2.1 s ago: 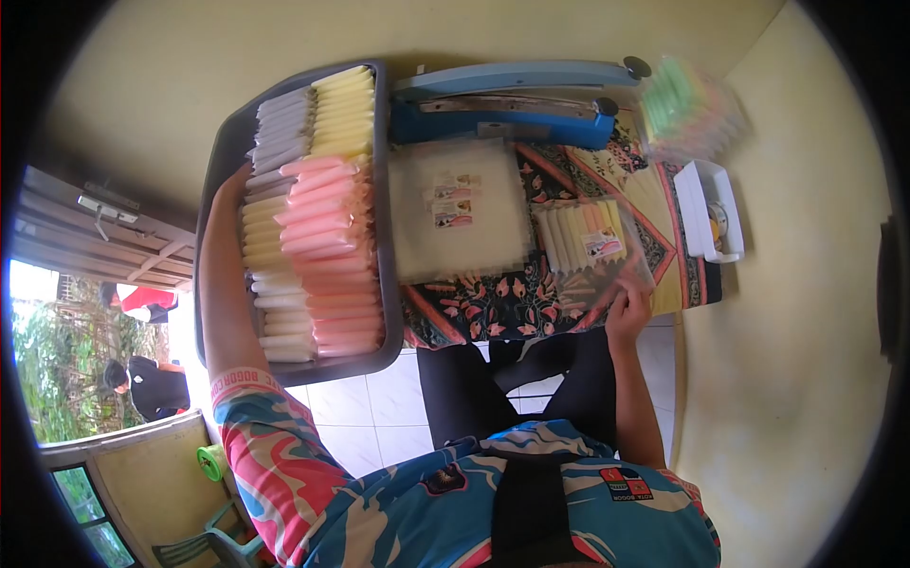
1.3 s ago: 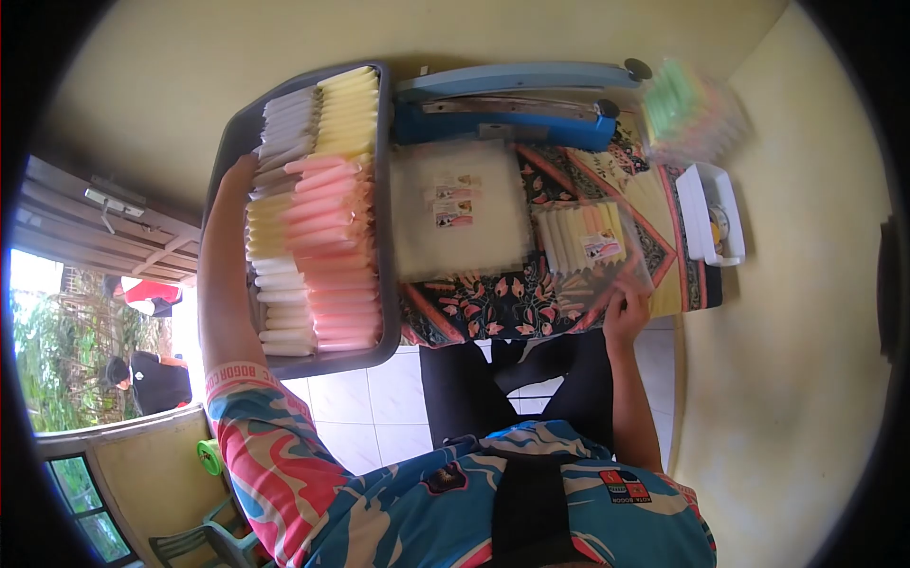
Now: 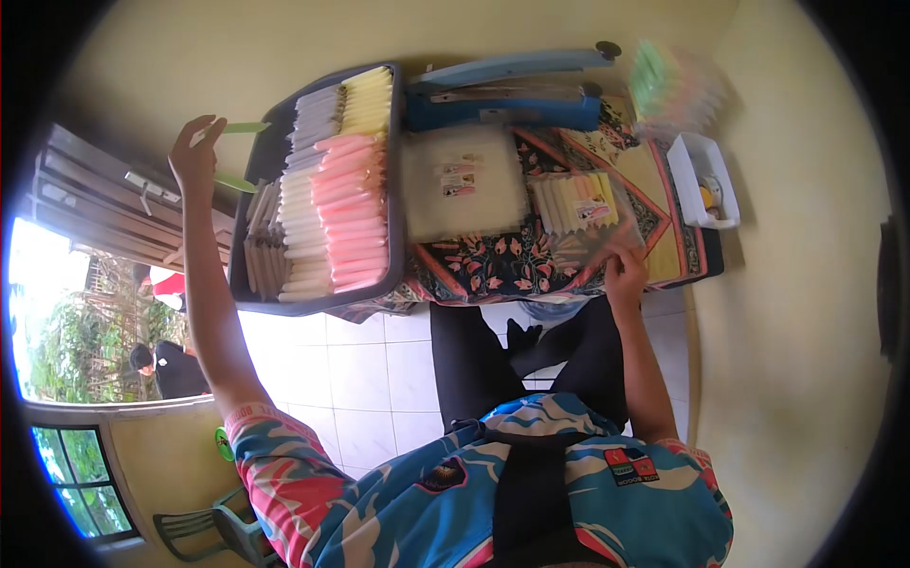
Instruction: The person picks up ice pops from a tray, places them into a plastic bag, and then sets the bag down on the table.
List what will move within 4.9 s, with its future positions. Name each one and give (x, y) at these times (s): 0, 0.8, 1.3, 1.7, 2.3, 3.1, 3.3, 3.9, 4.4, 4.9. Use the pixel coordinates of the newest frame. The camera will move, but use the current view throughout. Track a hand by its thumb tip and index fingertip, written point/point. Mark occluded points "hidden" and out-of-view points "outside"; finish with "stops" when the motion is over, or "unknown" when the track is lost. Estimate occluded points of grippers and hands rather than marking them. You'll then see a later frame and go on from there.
green ice pop: (243, 128) (620, 314) (644, 293) (645, 313) (635, 273) (627, 232) (621, 212) hidden hidden hidden
green ice pop: (233, 182) (559, 371) hidden hidden hidden hidden hidden hidden hidden hidden
left hand: (222, 123)/(215, 119) (591, 324)/(584, 307) (589, 300)/(583, 286) (617, 273)/(610, 245) (614, 249)/(607, 248) (617, 239)/(611, 237) stops
right hand: (615, 257)/(612, 249) (621, 317)/(619, 305) (645, 288)/(627, 284) (639, 327)/(638, 315) (628, 304)/(626, 286) (618, 266)/(621, 245) (614, 244)/(615, 239) (608, 242)/(616, 230) (603, 244)/(606, 231) (590, 236)/(591, 222)

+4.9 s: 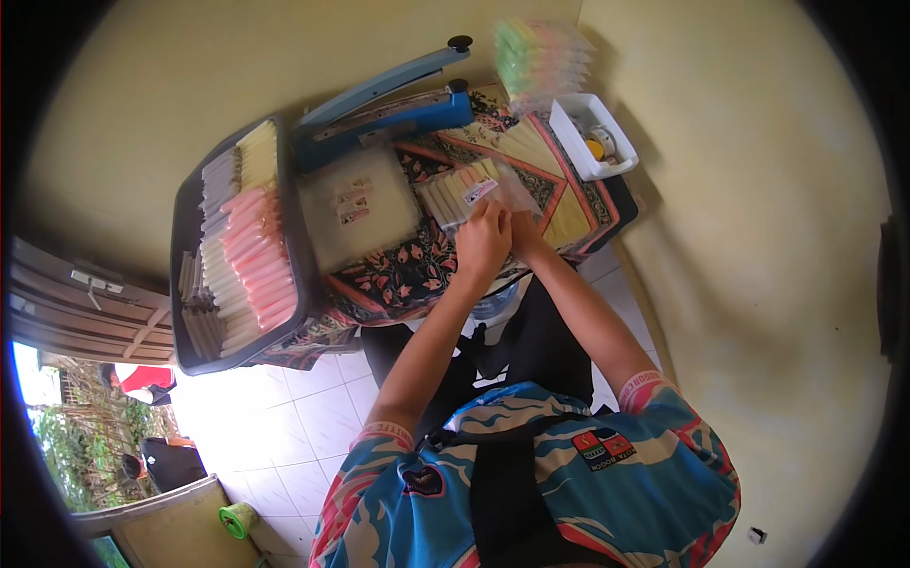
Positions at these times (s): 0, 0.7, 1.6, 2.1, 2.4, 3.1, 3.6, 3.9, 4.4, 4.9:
green ice pop: hidden hidden (451, 213) hidden hidden hidden (457, 175) (522, 223) (573, 239) (576, 259)
left hand: (506, 216)/(500, 215) (508, 222)/(503, 221) (482, 155)/(473, 154) (488, 153)/(475, 150) (487, 155)/(478, 151) (495, 161)/(490, 154) (484, 113)/(479, 126) (476, 147)/(489, 163) (527, 224)/(517, 208) (516, 235)/(526, 209)
right hand: (487, 221)/(485, 208) (485, 214)/(484, 194) (481, 205)/(484, 184) (483, 193)/(489, 170) (483, 195)/(488, 170) (498, 207)/(499, 189) (532, 243)/(534, 223) (535, 246)/(540, 225) (595, 249)/(592, 245) (591, 254)/(587, 244)

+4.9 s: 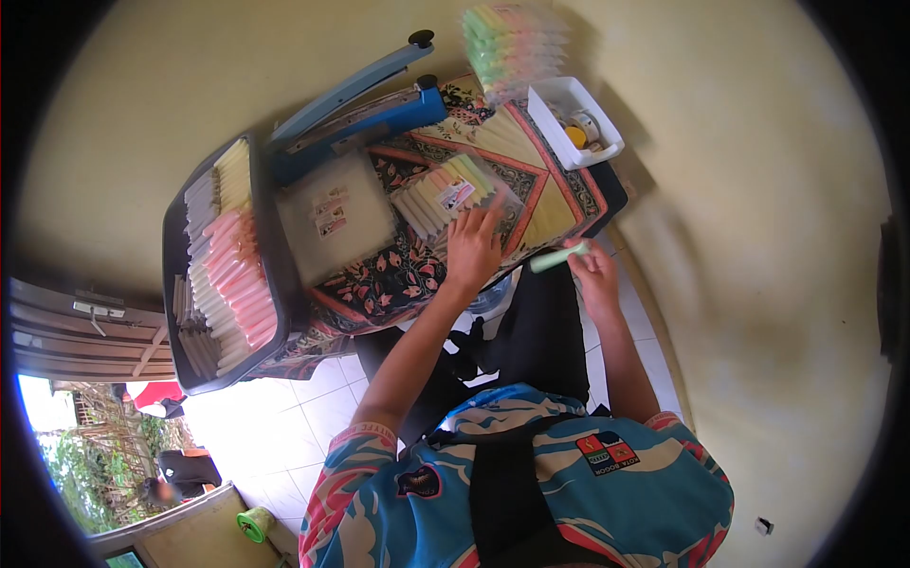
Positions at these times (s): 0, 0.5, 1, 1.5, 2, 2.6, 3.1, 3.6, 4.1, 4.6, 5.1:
green ice pop: (559, 257) (537, 266) (518, 224) (505, 202) (505, 198) (507, 198) (498, 185) (488, 174) (486, 171) stops
left hand: (494, 235)/(501, 208) (495, 234)/(499, 213) (490, 227)/(497, 210) (492, 225)/(497, 214) (493, 229)/(498, 215) (491, 232)/(498, 219) (490, 234)/(497, 220) stops
right hand: (574, 251)/(571, 240) (539, 286)/(540, 257) (528, 245)/(528, 227) (525, 232)/(526, 222) (522, 226)/(529, 218) (524, 223)/(532, 208) (517, 206)/(523, 192) (507, 194)/(514, 186) (506, 192)/(510, 182) (502, 187)/(507, 184) (502, 186)/(505, 184)

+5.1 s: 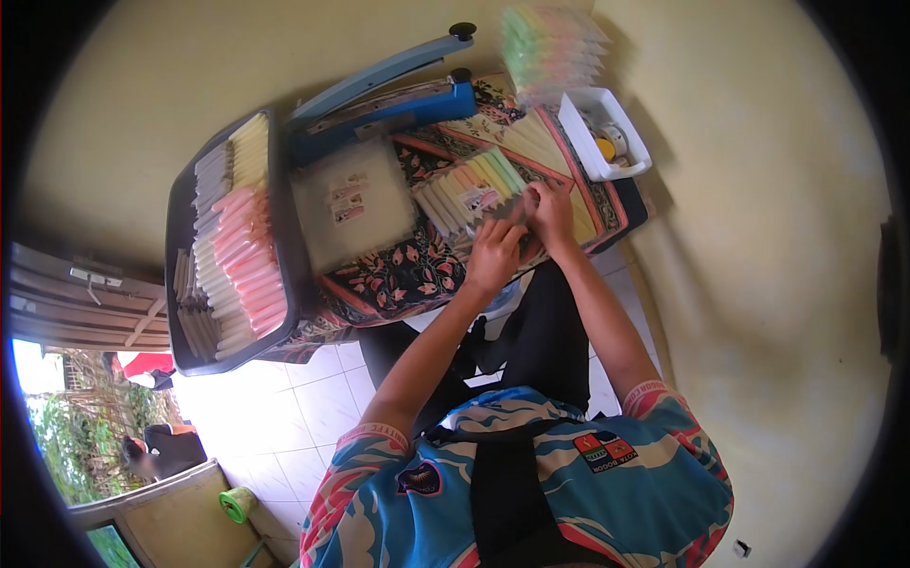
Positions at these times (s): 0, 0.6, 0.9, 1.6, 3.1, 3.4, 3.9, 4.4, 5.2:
left hand: (513, 241)/(522, 232) (513, 242)/(523, 233) (512, 242)/(522, 234) (512, 242)/(521, 235) (494, 244)/(493, 237) (487, 244)/(488, 233) (485, 243)/(486, 232) (457, 213)/(458, 195) (491, 260)/(484, 230)
right hand: (528, 191)/(531, 189) (526, 189)/(532, 187) (523, 192)/(531, 182) (528, 188)/(531, 186) (515, 238)/(495, 220) (502, 239)/(484, 217) (495, 238)/(482, 211) (498, 241)/(483, 209) (540, 213)/(535, 200)

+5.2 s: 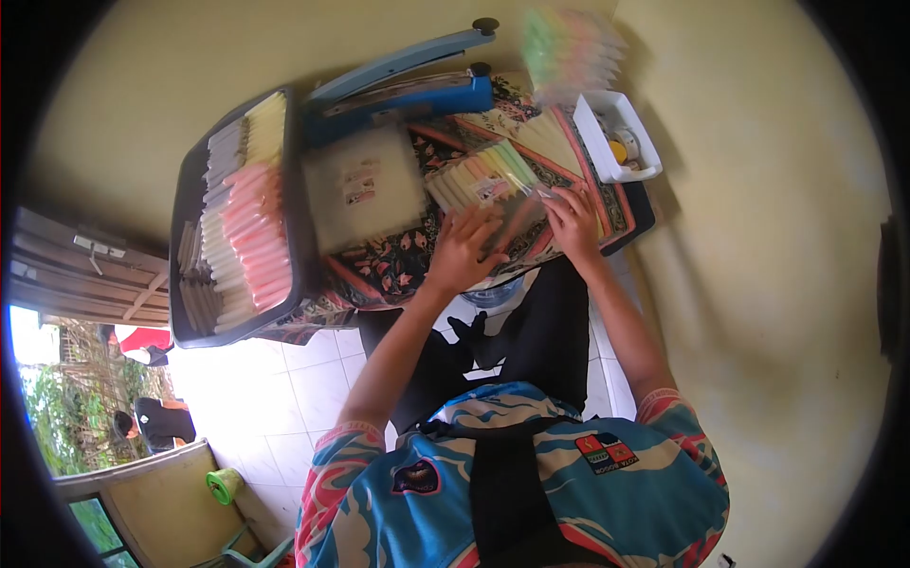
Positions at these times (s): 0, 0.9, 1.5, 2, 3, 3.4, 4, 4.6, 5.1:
pale grey ice pop: hidden hidden hidden hidden hidden hidden (406, 296) (511, 272) (528, 279)
left hand: (499, 250)/(494, 221) (472, 256)/(478, 250) (459, 250)/(456, 242) (450, 246)/(448, 239) (186, 294)/(182, 293) (196, 291)/(188, 295) (393, 317)/(382, 312) (465, 273)/(462, 258) (478, 259)/(480, 249)
right hand: (550, 209)/(546, 195) (556, 232)/(556, 221) (547, 205)/(552, 200) (459, 209)/(454, 210) (455, 279)/(449, 281) (475, 280)/(468, 281) (464, 313)/(457, 287) (508, 287)/(506, 267) (518, 304)/(519, 279)

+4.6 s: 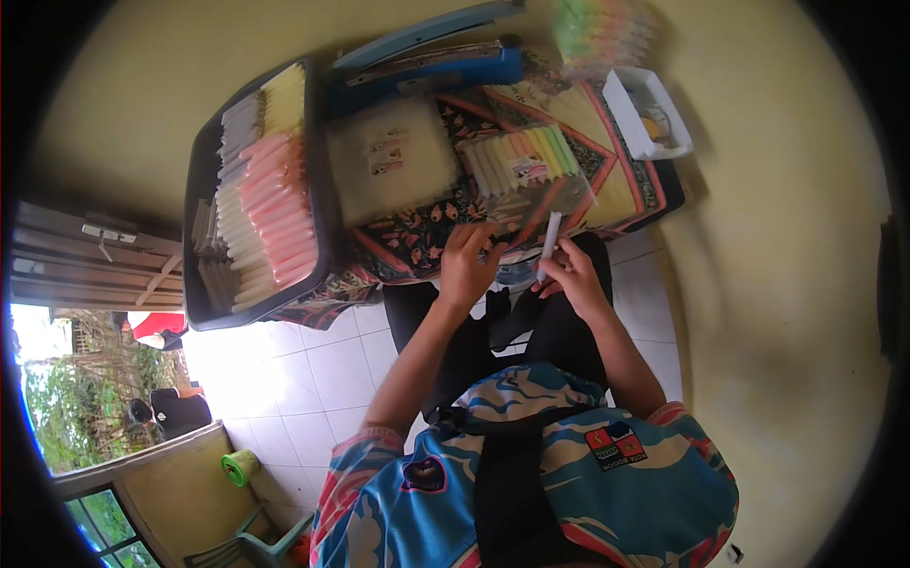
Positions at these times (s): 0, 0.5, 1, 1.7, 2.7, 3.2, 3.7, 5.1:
pale grey ice pop: (549, 246) (564, 253) (536, 240) (510, 204) (490, 179) (483, 174) stops
left hand: (501, 246)/(498, 230) (512, 231)/(514, 222) (509, 212)/(507, 209) (508, 220)/(508, 210) (503, 228)/(507, 223) (503, 232)/(507, 227) stops
right hand: (544, 261)/(541, 240) (553, 279)/(553, 254) (538, 268)/(534, 248) (518, 228)/(513, 220) (518, 220)/(511, 200) (510, 218)/(499, 189) (517, 243)/(507, 217) (503, 226)/(493, 188)

